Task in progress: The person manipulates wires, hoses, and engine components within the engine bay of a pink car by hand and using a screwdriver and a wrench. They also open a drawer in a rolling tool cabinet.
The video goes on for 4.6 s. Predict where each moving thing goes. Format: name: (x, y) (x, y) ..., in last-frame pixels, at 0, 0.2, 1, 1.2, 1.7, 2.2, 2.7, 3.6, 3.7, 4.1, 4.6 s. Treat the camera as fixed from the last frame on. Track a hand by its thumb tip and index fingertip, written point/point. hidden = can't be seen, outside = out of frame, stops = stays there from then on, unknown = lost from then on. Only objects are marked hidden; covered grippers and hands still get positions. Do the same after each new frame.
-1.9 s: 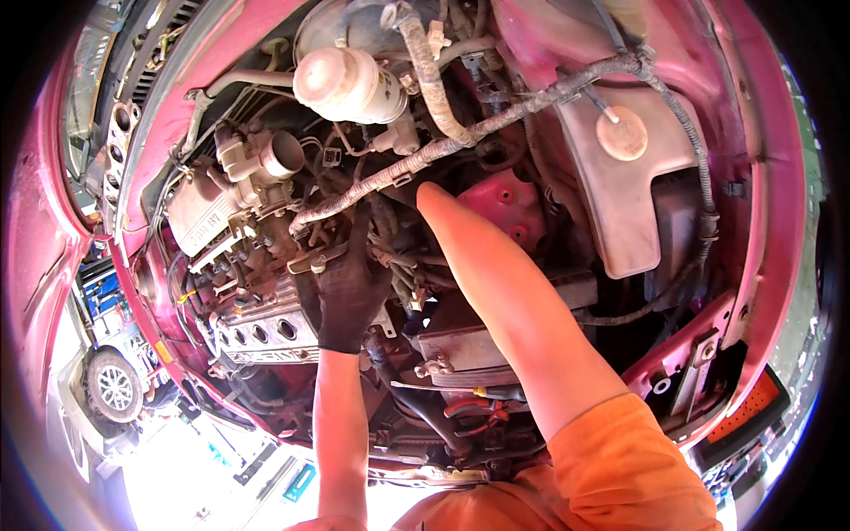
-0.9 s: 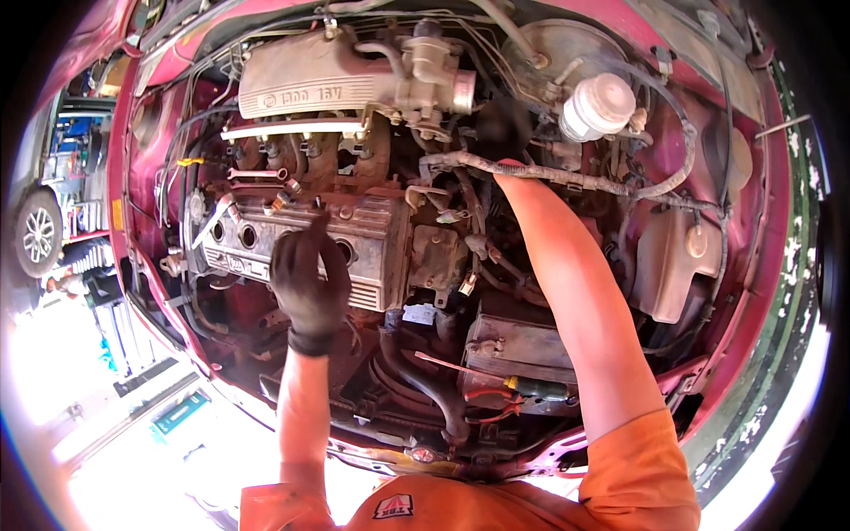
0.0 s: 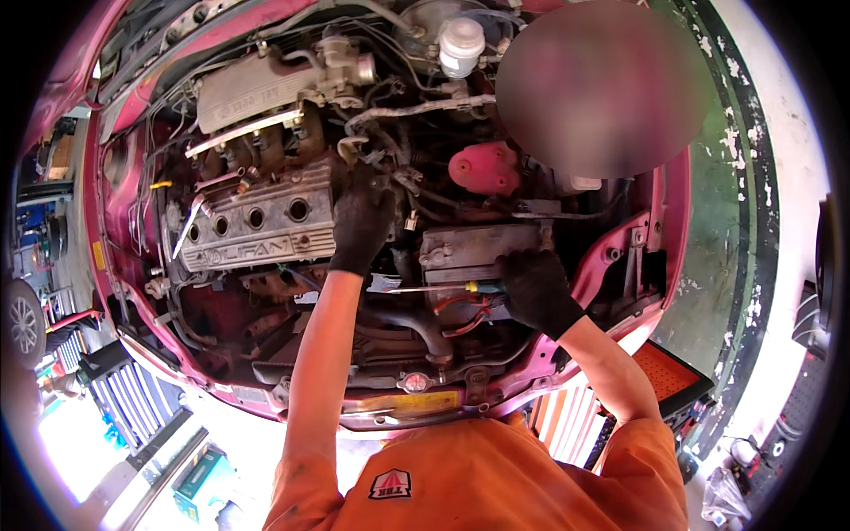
green and yellow screwdriver: (471, 287) (473, 293) (504, 299) (559, 245) (372, 132) (348, 119) (348, 131) (337, 149) (341, 148) (358, 136) hidden
left hand: (383, 190)/(378, 174) (407, 159)/(398, 140) (421, 168)/(396, 140) (481, 159)/(458, 136) (469, 162)/(453, 160) (468, 168)/(459, 151) (353, 209)/(355, 184) (381, 142)/(376, 129) (380, 141)/(374, 127) (381, 143)/(378, 131) (402, 177)/(393, 158)
right hand: (511, 291)/(508, 270) (509, 303)/(497, 270) (561, 310)/(545, 278) (628, 239)/(623, 197) (403, 110)/(406, 92) (346, 125)/(344, 110) (338, 100)/(352, 108) (363, 121)/(333, 106) (367, 127)/(339, 111) (382, 119)/(375, 104) (362, 114)/(359, 110)

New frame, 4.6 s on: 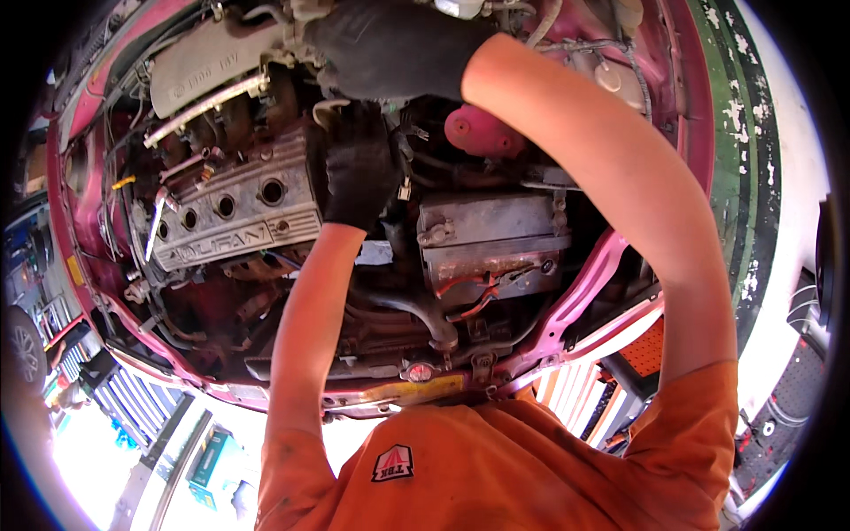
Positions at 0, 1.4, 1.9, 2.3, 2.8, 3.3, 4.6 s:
green and yellow screwdriver: hidden hidden (358, 84) (355, 75) (351, 77) (363, 53) (464, 153)
left hand: (394, 139)/(381, 118) (397, 146)/(383, 118) (404, 143)/(392, 115) (393, 149)/(383, 120) (398, 153)/(386, 128) (382, 151)/(380, 125) (374, 84)/(373, 64)
right hand: (342, 70)/(338, 65) (341, 64)/(342, 58) (337, 46)/(333, 41) (348, 49)/(345, 43) (333, 58)/(317, 50) (371, 28)/(347, 15) (517, 174)/(511, 153)

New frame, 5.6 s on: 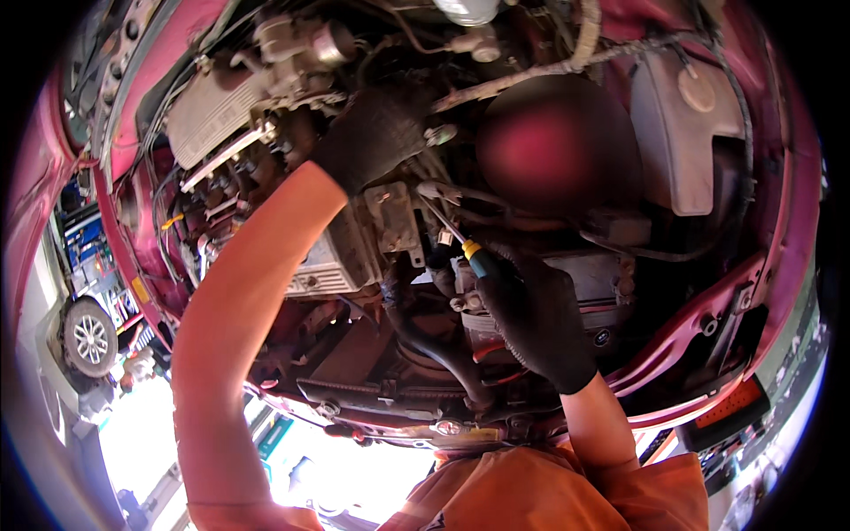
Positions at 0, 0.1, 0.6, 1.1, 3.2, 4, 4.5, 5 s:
green and yellow screwdriver: (471, 250) (465, 249) (465, 168) (463, 103) (470, 95) (551, 186) (579, 288) (578, 361)
left hand: (434, 129)/(435, 97) (420, 118)/(422, 97) (419, 99)/(426, 80) (417, 91)/(414, 66) (433, 140)/(430, 129) (460, 125)/(461, 121) (436, 166)/(431, 145) (409, 144)/(399, 137)
right hand: (487, 286)/(490, 261) (480, 282)/(482, 256) (547, 230)/(558, 195) (428, 130)/(441, 116) (441, 125)/(472, 99) (570, 225)/(564, 176) (601, 333)/(598, 283) (590, 390)/(595, 356)

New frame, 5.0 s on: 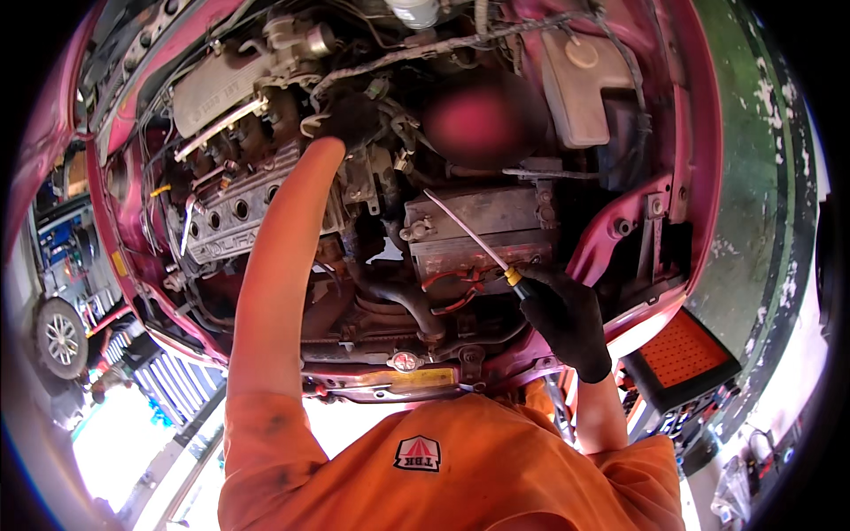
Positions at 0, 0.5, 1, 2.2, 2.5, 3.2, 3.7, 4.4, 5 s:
green and yellow screwdriver: (513, 276) (482, 255) (441, 206) (381, 214) (386, 200) (382, 196) (375, 208) (405, 237) (432, 252)
left hand: (371, 127)/(363, 122) (351, 138)/(352, 130) (360, 131)/(367, 125) (355, 122)/(366, 118) (362, 120)/(368, 117) (359, 107)/(369, 99) (368, 100)/(378, 97) (369, 108)/(385, 94) (358, 127)/(361, 122)
right hand: (529, 304)/(528, 271) (503, 284)/(499, 250) (454, 234)/(451, 202) (387, 234)/(390, 212) (386, 217)/(393, 201) (381, 219)/(393, 211) (386, 211)/(395, 206) (414, 253)/(421, 253) (435, 289)/(434, 272)

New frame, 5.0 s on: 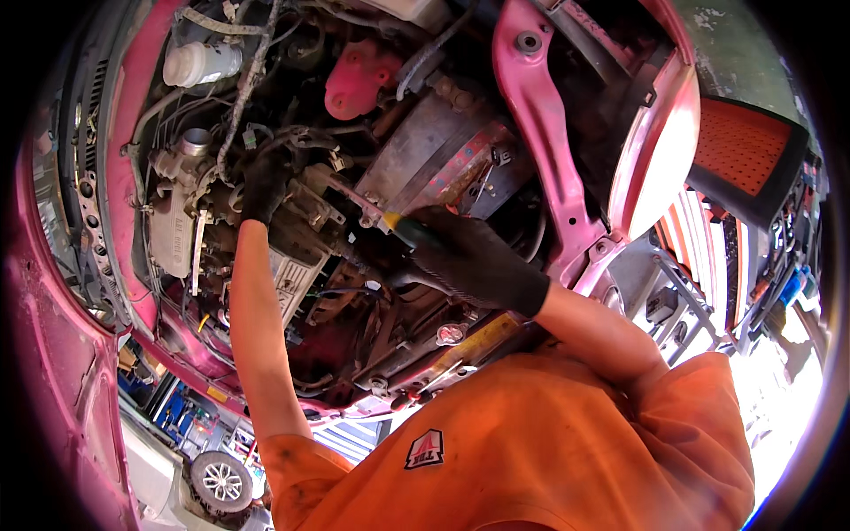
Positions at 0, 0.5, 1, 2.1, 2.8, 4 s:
green and yellow screwdriver: (392, 220) (338, 217) (338, 210) (323, 209) (322, 217) (319, 217)
right hand: (415, 253)/(412, 235) (351, 244)/(355, 234) (351, 212)/(355, 234) (327, 234)/(338, 225) (324, 231)/(327, 226) (319, 217)/(314, 218)

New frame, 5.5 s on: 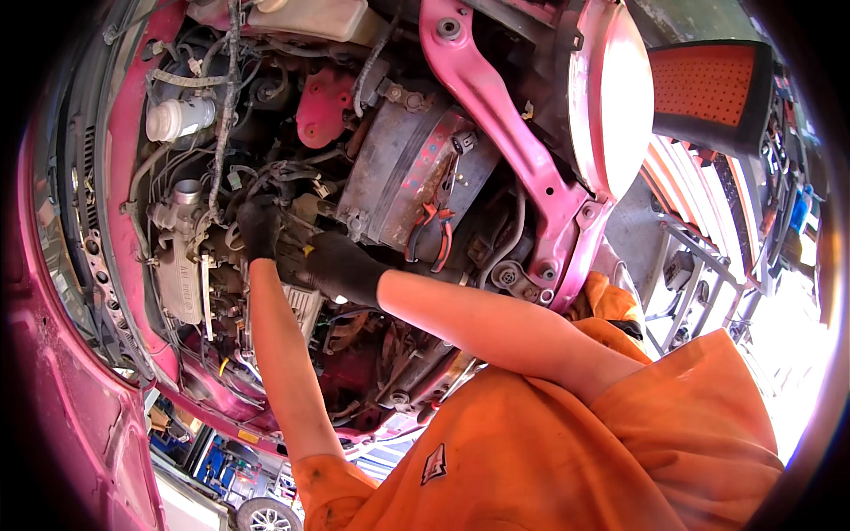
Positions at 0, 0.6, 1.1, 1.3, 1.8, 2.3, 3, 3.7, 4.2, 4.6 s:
green and yellow screwdriver: (307, 248) (323, 253) (338, 257) (344, 259) (421, 289) (428, 295) (434, 298) (440, 288) (447, 291) (459, 293)
left hand: (271, 205)/(272, 197) (269, 206)/(270, 198) (273, 204)/(274, 196) (279, 204)/(275, 197) (278, 208)/(272, 197) (275, 207)/(271, 200) (264, 213)/(255, 210) (286, 181)/(275, 187) (286, 173)/(274, 182) (292, 189)/(280, 192)
right hand: (307, 272)/(307, 268) (299, 266)/(301, 261) (307, 270)/(306, 264) (369, 292)/(351, 275) (448, 301)/(439, 280) (445, 307)/(437, 290) (442, 305)/(411, 268) (447, 297)/(406, 257) (454, 306)/(409, 270) (460, 306)/(431, 284)

